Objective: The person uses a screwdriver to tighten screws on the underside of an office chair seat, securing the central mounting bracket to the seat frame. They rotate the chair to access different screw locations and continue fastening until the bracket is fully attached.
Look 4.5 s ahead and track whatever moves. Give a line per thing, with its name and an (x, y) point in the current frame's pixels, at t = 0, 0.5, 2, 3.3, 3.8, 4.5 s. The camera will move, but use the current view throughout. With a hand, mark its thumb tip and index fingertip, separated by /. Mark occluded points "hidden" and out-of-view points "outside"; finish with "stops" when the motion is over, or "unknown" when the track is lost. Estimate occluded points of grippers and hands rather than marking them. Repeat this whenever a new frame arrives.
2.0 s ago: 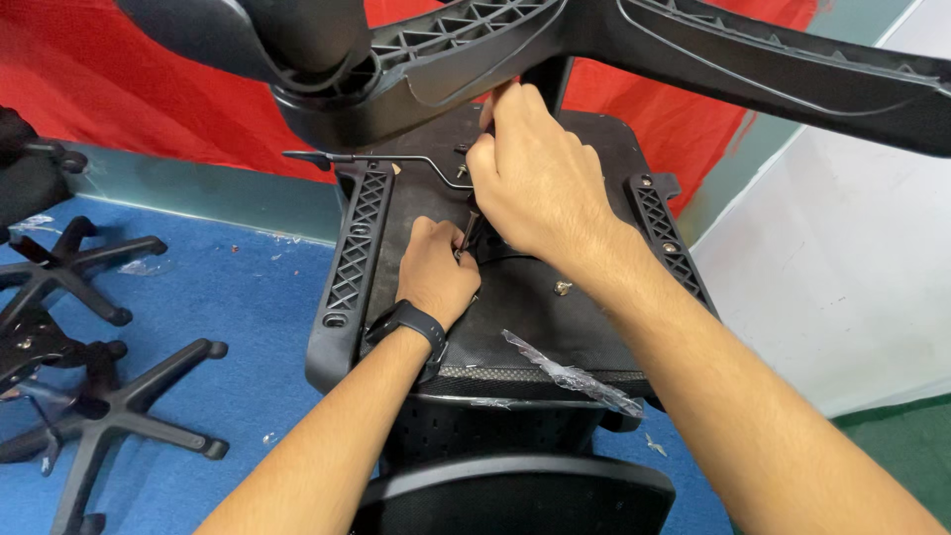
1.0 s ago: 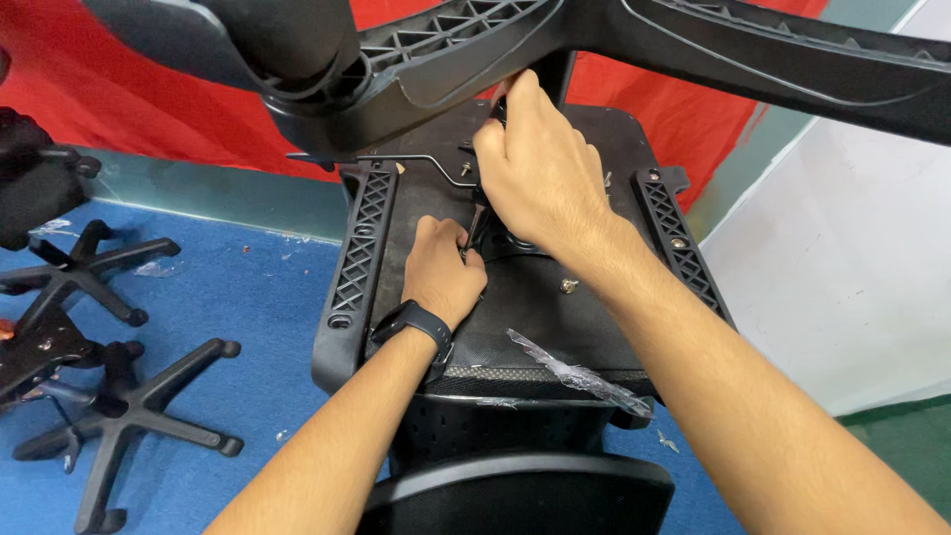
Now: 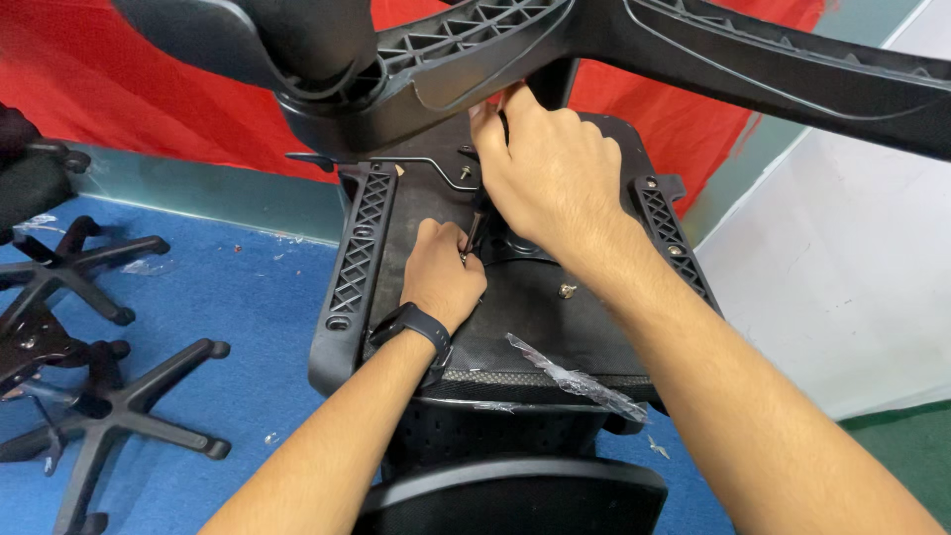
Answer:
black-handled screwdriver: (483, 201) (473, 203) (471, 222) (485, 211) (504, 199) (491, 205)
right hand: (486, 117)/(505, 123) (438, 141)/(489, 137) (476, 149)/(484, 109) (497, 144)/(517, 131) (525, 149)/(545, 118) (490, 151)/(517, 145)

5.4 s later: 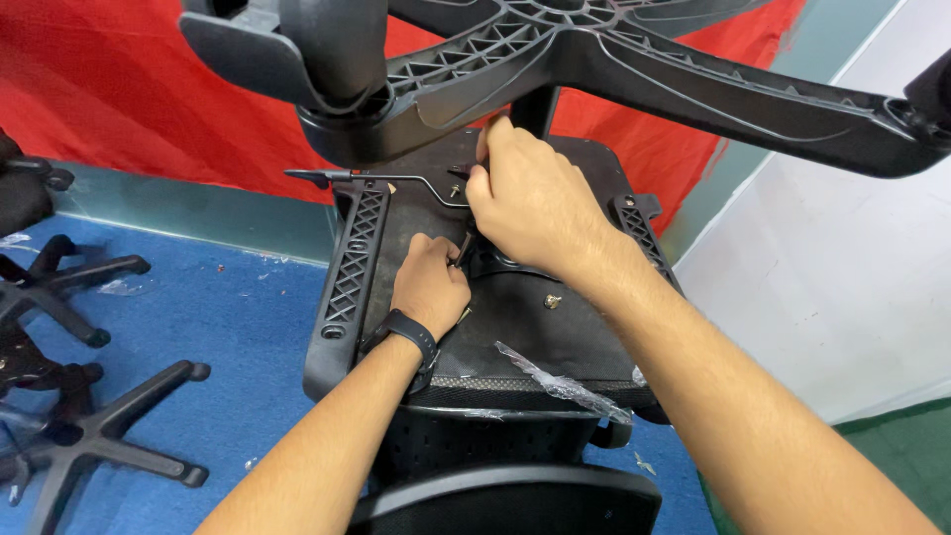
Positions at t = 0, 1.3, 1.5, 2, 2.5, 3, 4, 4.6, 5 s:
black-handled screwdriver: (471, 223) (479, 234) (482, 219) (479, 220) (478, 217) (475, 222) (499, 206) (490, 210) (488, 212)
left hand: (451, 269)/(453, 256) (452, 267)/(453, 257) (455, 270)/(453, 257) (450, 269)/(453, 255) (450, 270)/(453, 255) (448, 268)/(453, 257) (447, 259)/(454, 256) (438, 255)/(454, 241) (444, 262)/(451, 246)
right hand: (469, 163)/(484, 148) (487, 170)/(507, 154) (471, 166)/(494, 152) (468, 171)/(496, 159) (482, 162)/(500, 155) (487, 170)/(493, 151) (496, 175)/(517, 163) (484, 179)/(506, 161) (497, 173)/(506, 141)

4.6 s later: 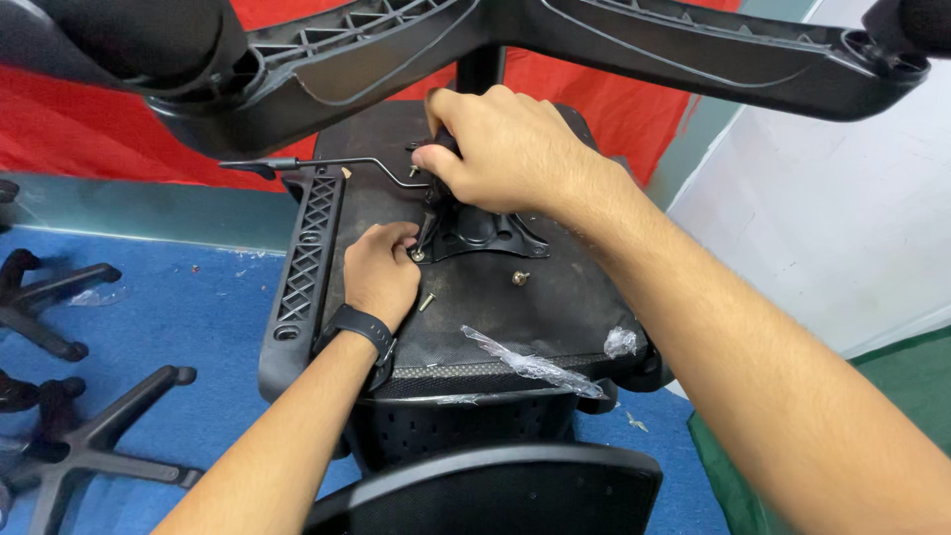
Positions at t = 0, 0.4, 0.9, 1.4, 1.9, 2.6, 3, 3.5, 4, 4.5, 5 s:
black-handled screwdriver: (437, 193) (434, 196) (412, 199) (395, 153) (412, 203) (413, 191) (423, 197) (429, 192) (491, 204) (631, 273) (658, 255)
left hand: (397, 244)/(414, 228) (405, 250)/(411, 233) (415, 256)/(413, 238) (412, 255)/(415, 241) (415, 256)/(418, 245) (419, 257)/(416, 250) (423, 251)/(418, 253) (418, 253)/(422, 250) (397, 244)/(413, 227) (415, 246)/(417, 237) (423, 252)/(418, 240)
right hand: (426, 161)/(449, 140) (439, 153)/(448, 118) (381, 169)/(418, 120) (377, 158)/(409, 115) (375, 141)/(425, 133) (408, 135)/(422, 126) (406, 145)/(443, 135) (417, 147)/(436, 129) (503, 162)/(532, 180) (644, 302)/(619, 287) (633, 295)/(659, 309)

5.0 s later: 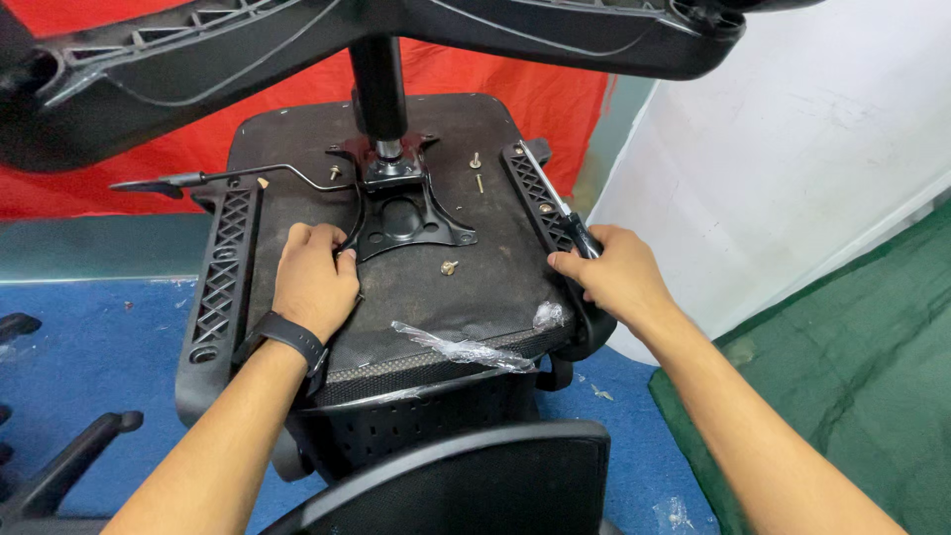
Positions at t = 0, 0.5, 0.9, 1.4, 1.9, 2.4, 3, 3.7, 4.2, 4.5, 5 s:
black-handled screwdriver: (569, 220) (561, 219) (549, 222) (544, 225) stops
short screw with washer: (449, 267) (449, 267) (449, 267) (449, 267) (449, 267) (449, 267) (449, 267) (449, 267) (454, 264) (458, 262) (455, 249)
left hand: (349, 253)/(343, 242) (403, 251)/(404, 217) (485, 281)/(467, 227) (489, 274)/(471, 227) (465, 231)/(471, 228) (450, 214)/(461, 219) (456, 213)/(465, 217) (462, 216)/(469, 221) (467, 242)/(470, 228) (456, 264)/(458, 250) (460, 253)/(453, 251)
right hand: (553, 261)/(579, 272) (549, 261)/(567, 253) (539, 276)/(567, 236) (540, 283)/(568, 225) (542, 283)/(569, 227) (541, 278)/(574, 231) (544, 278)/(576, 234) stops

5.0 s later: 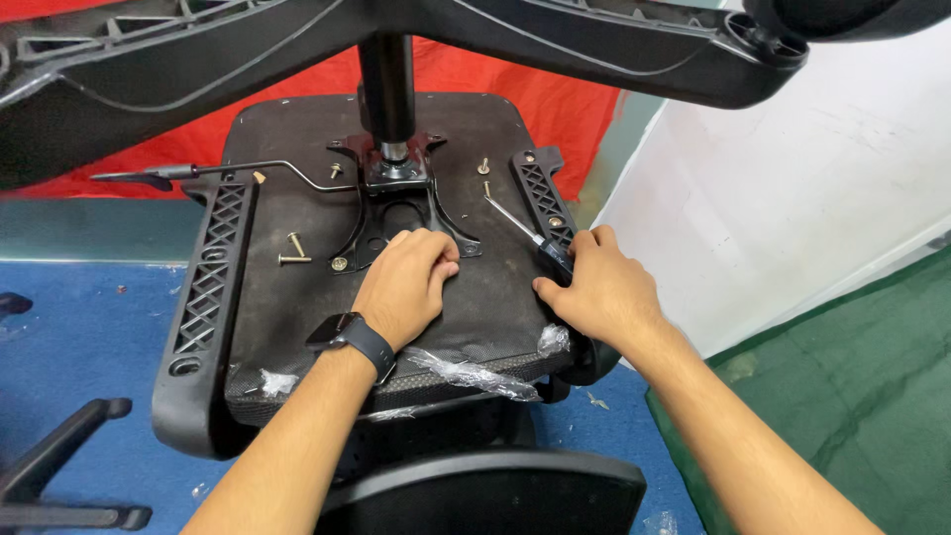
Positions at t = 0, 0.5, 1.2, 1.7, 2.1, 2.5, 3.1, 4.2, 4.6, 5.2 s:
black-handled screwdriver: (542, 244) (551, 244) (542, 243) (541, 244) (542, 245) (543, 179) (501, 185) (469, 172) (456, 201) (455, 183)
short screw with washer: (451, 258) (450, 245) (473, 243) (473, 247) (470, 245) (473, 240) (470, 239) (471, 242) hidden hidden
left hand: (454, 265)/(448, 262) (446, 245)/(448, 238) (460, 233)/(466, 234) (465, 236)/(458, 239) (463, 239)/(464, 236) (474, 246)/(463, 235) stops
right hand: (540, 288)/(580, 256) (542, 288)/(582, 251) (542, 288)/(583, 252) (541, 288)/(580, 253) (556, 281)/(575, 253) (549, 180)/(569, 136) (502, 172)/(514, 125) (469, 130)/(468, 94) (412, 134)/(456, 112) (428, 121)/(468, 104)

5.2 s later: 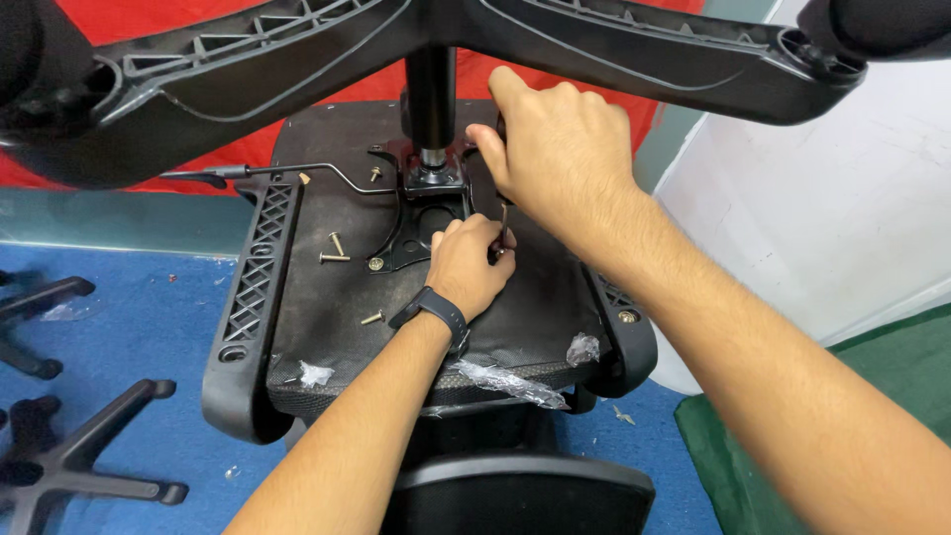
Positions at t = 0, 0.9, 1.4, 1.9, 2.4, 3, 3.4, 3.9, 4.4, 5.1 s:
black-handled screwdriver: (504, 196) (504, 207) (502, 191) (502, 188) (510, 186) (508, 186) (503, 209) (504, 217) (510, 216) (520, 191)
right hand: (480, 134)/(521, 118) (497, 124)/(511, 99) (480, 129)/(521, 112) (468, 130)/(516, 111) (486, 129)/(523, 108) (470, 136)/(523, 114) (481, 127)/(516, 104) (485, 129)/(516, 104) (486, 129)/(517, 110) (512, 128)/(542, 120)

